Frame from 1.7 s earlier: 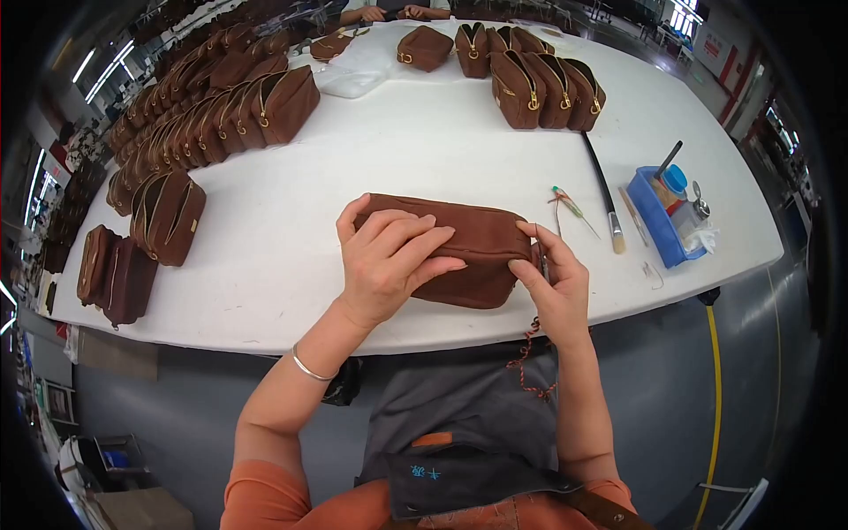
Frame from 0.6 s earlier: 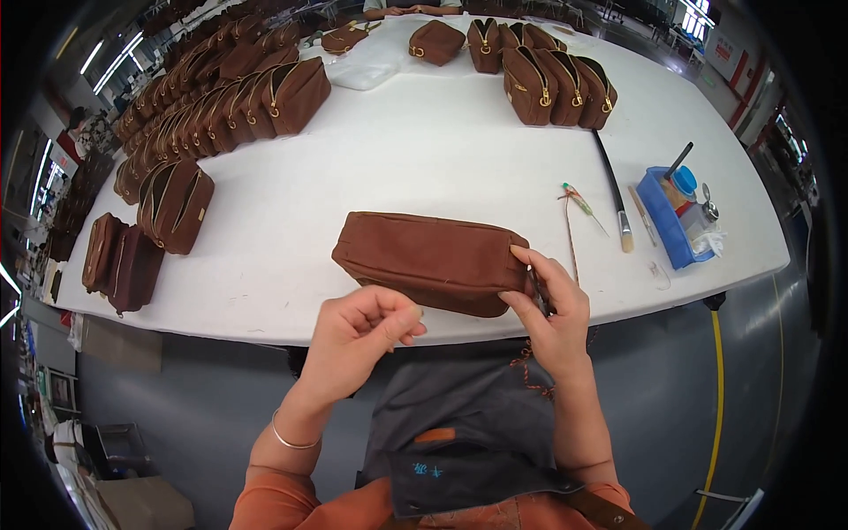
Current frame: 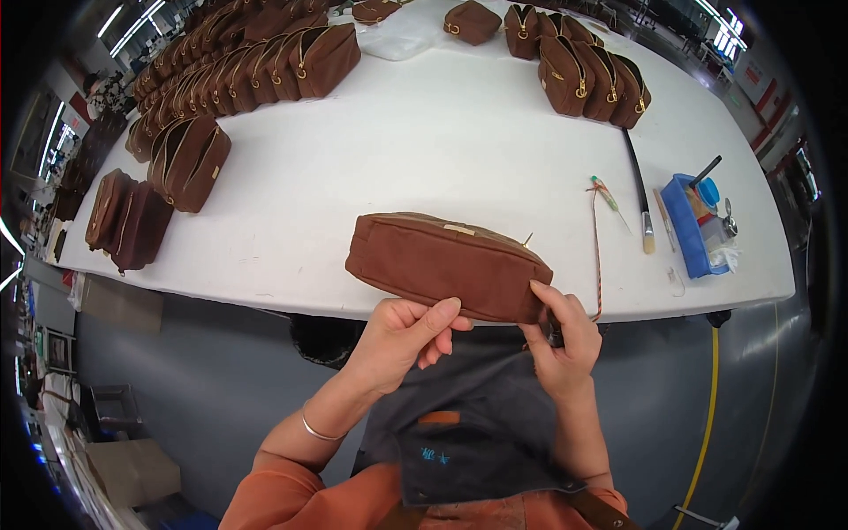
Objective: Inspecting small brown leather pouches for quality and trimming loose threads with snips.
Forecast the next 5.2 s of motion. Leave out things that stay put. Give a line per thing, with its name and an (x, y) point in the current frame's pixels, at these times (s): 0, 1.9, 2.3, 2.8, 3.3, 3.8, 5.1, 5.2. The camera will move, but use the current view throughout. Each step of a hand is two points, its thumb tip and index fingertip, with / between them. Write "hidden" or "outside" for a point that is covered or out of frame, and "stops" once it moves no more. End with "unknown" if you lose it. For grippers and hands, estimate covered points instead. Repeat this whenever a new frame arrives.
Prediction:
brown leather pouch: (448, 268) (470, 260) (498, 249) (504, 253) (513, 229) (522, 231) (475, 295) (471, 313)
metal thread snips: (551, 326) (571, 312) (583, 281) (535, 340) (576, 285) (587, 287) (616, 252) (618, 250)
left hand: (449, 300)/(463, 329) (386, 221)/(396, 211) (430, 237)/(438, 224) (458, 273)/(454, 243) (474, 238)/(465, 271) (477, 217)/(481, 273) (467, 167)/(427, 244) (491, 177)/(436, 250)
right hand: (519, 318)/(534, 281) (552, 311)/(564, 276) (573, 278)/(581, 246) (505, 332)/(553, 282) (544, 275)/(565, 241) (563, 263)/(564, 255) (575, 243)/(582, 216) (535, 283)/(534, 251)

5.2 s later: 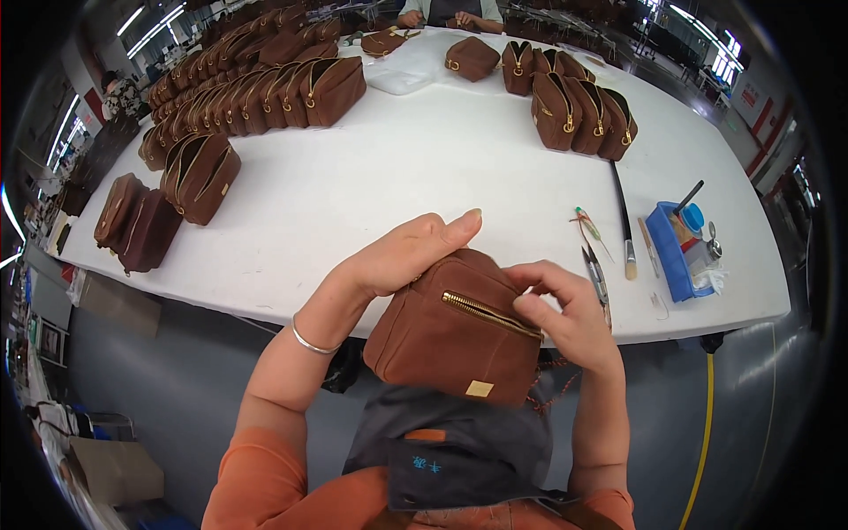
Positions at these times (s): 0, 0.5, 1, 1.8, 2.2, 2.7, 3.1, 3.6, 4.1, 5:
brown leather pouch: (454, 329) (470, 333) (469, 343) (505, 289) (503, 290) (507, 282) (508, 281) (496, 269) (447, 262) (468, 343)
left hand: (476, 208)/(425, 271) (483, 260)/(493, 259) (485, 316)/(507, 281) (470, 285)/(457, 245) (467, 283)/(460, 253) (466, 348)/(497, 304) (484, 314)/(493, 302) (425, 314)/(436, 323) (364, 268)/(399, 257) (459, 329)/(464, 292)
right hand: (515, 304)/(516, 276) (508, 321)/(505, 322) (509, 328)/(501, 328) (571, 272)/(546, 260) (548, 285)/(533, 272) (534, 284)/(519, 269) (533, 288)/(516, 273) (531, 276)/(515, 258) (423, 303)/(411, 283) (612, 249)/(612, 242)

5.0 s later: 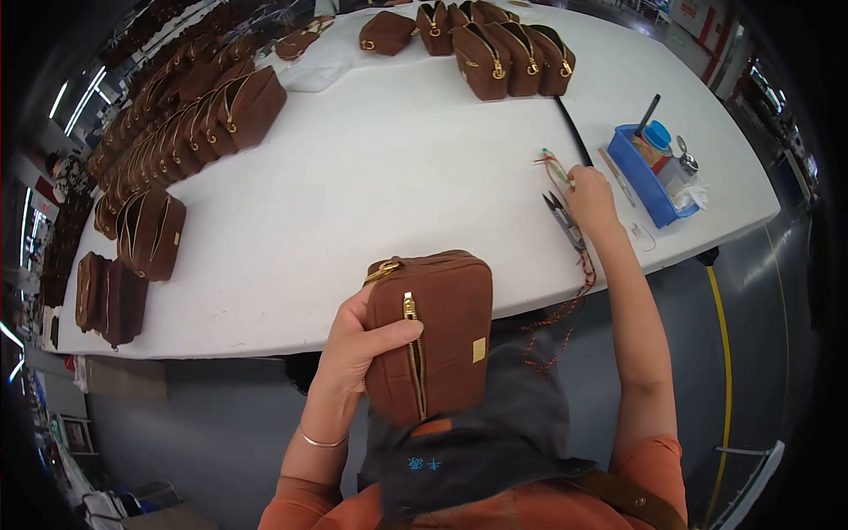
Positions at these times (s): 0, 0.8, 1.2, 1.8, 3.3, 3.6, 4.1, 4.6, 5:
brown leather pouch: (429, 334) (439, 329) (440, 332) (441, 331) (437, 335) (436, 333) (387, 273) (383, 271) (378, 269)
green-handled awl: (559, 171) (557, 312) (531, 339) (483, 390) (517, 328) (489, 367) (552, 256) (497, 219) (504, 211)
left hand: (414, 323)/(412, 281) (438, 329)/(442, 300) (444, 336)/(448, 305) (448, 327)/(452, 301) (444, 331)/(447, 309) (443, 332)/(446, 309) (338, 244)/(349, 221) (314, 243)/(338, 227) (314, 254)/(338, 234)
right hand: (573, 186)/(571, 179) (515, 309)/(540, 290) (477, 330)/(505, 314) (459, 336)/(471, 333) (477, 315)/(494, 303) (456, 328)/(469, 319) (520, 243)/(523, 234) (506, 233)/(520, 221) (446, 308)/(468, 266)

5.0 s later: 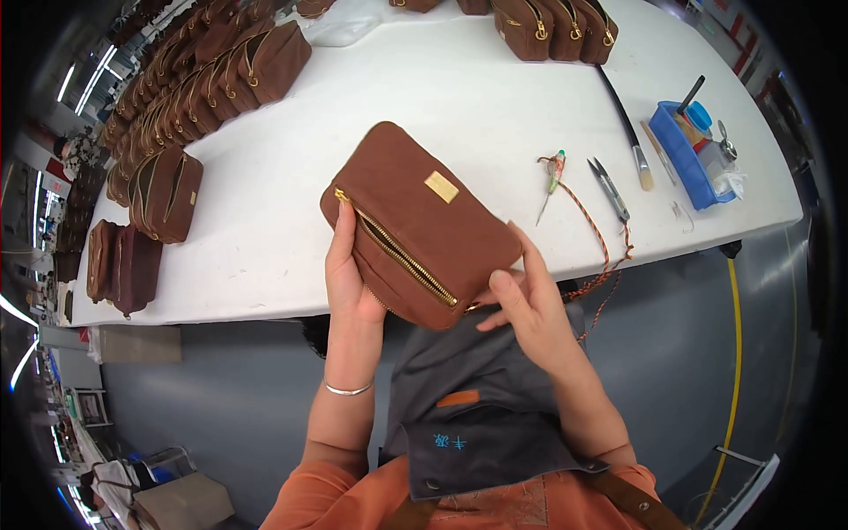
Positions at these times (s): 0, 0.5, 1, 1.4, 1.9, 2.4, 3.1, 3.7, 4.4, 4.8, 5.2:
brown leather pouch: (419, 225) (402, 234) (404, 237) (447, 202) (426, 216) (432, 217) (447, 231) (445, 241) (444, 224) (452, 201) (430, 195)
left hand: (348, 207)/(374, 186) (466, 277)/(456, 235) (467, 291)/(463, 246) (461, 314)/(482, 284) (298, 235)/(322, 191) (320, 232)/(329, 197) (383, 278)/(343, 193) (388, 270)/(364, 200) (380, 258)/(346, 225) (388, 229)/(360, 184) (376, 210)/(378, 166)
right hand: (494, 271)/(513, 227) (482, 259)/(483, 214) (483, 269)/(494, 204) (508, 233)/(542, 146) (506, 251)/(511, 154) (483, 262)/(515, 155) (520, 236)/(525, 175) (515, 249)/(539, 150) (511, 253)/(530, 155) (492, 251)/(544, 144) (445, 261)/(421, 205)

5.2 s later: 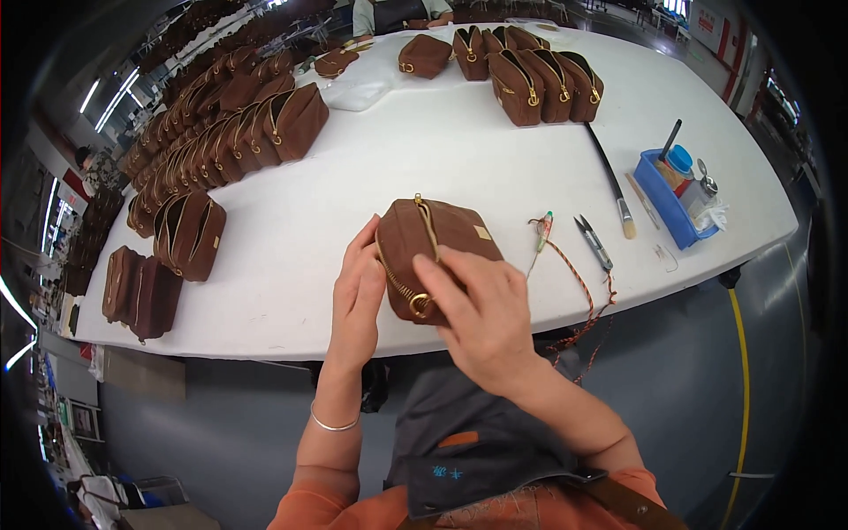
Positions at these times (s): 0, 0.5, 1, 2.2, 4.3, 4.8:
brown leather pouch: (435, 254) (407, 275) (407, 264) (217, 232) (215, 226) (221, 222)
brown leather pouch: (517, 89) (517, 89) (517, 89) (517, 89) (446, 222) (447, 222)
left hand: (390, 266)/(392, 228) (367, 275)/(382, 262) (369, 272)/(384, 254) (210, 220)/(197, 225) (206, 212)/(193, 214) (209, 206)/(187, 211)
right hand: (446, 309)/(426, 262) (475, 280)/(484, 247) (473, 259)/(483, 236) (448, 276)/(451, 227) (503, 202)/(496, 187) (503, 200)/(495, 183)

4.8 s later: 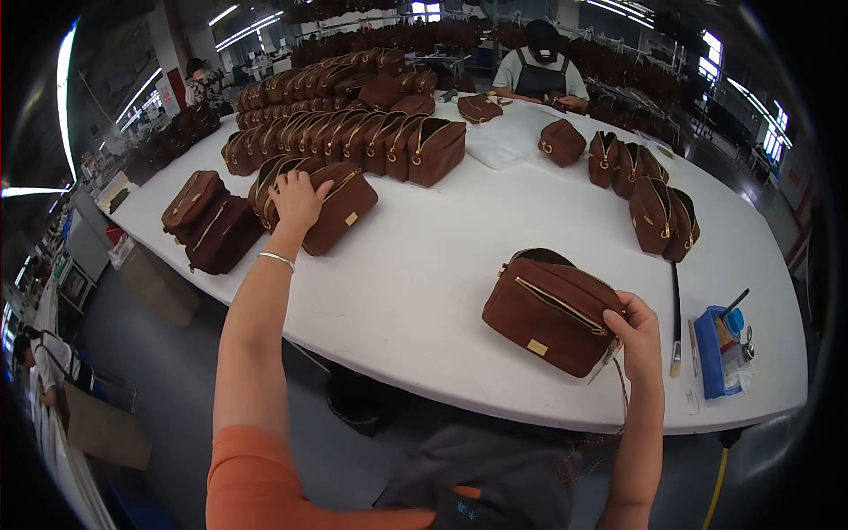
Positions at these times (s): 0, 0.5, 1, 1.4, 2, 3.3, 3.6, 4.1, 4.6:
brown leather pouch: (551, 313) (555, 312) (553, 312) (552, 315) (549, 316) (539, 321) (540, 321) (537, 323) (535, 327)
left hand: (328, 185)/(303, 178) (329, 213)/(313, 178) (341, 228)/(339, 194) (351, 222)/(350, 189) (346, 218)/(346, 187) (502, 279)/(505, 263) (506, 271)/(502, 269) (430, 288)/(427, 296) (433, 297)/(435, 290)
right hand: (604, 315)/(602, 298) (611, 308)/(607, 295) (607, 313)/(604, 296) (604, 318)/(602, 300) (605, 321)/(602, 300) (595, 318)/(589, 298) (592, 316)/(587, 297) (587, 297)/(577, 285) (588, 304)/(580, 287)

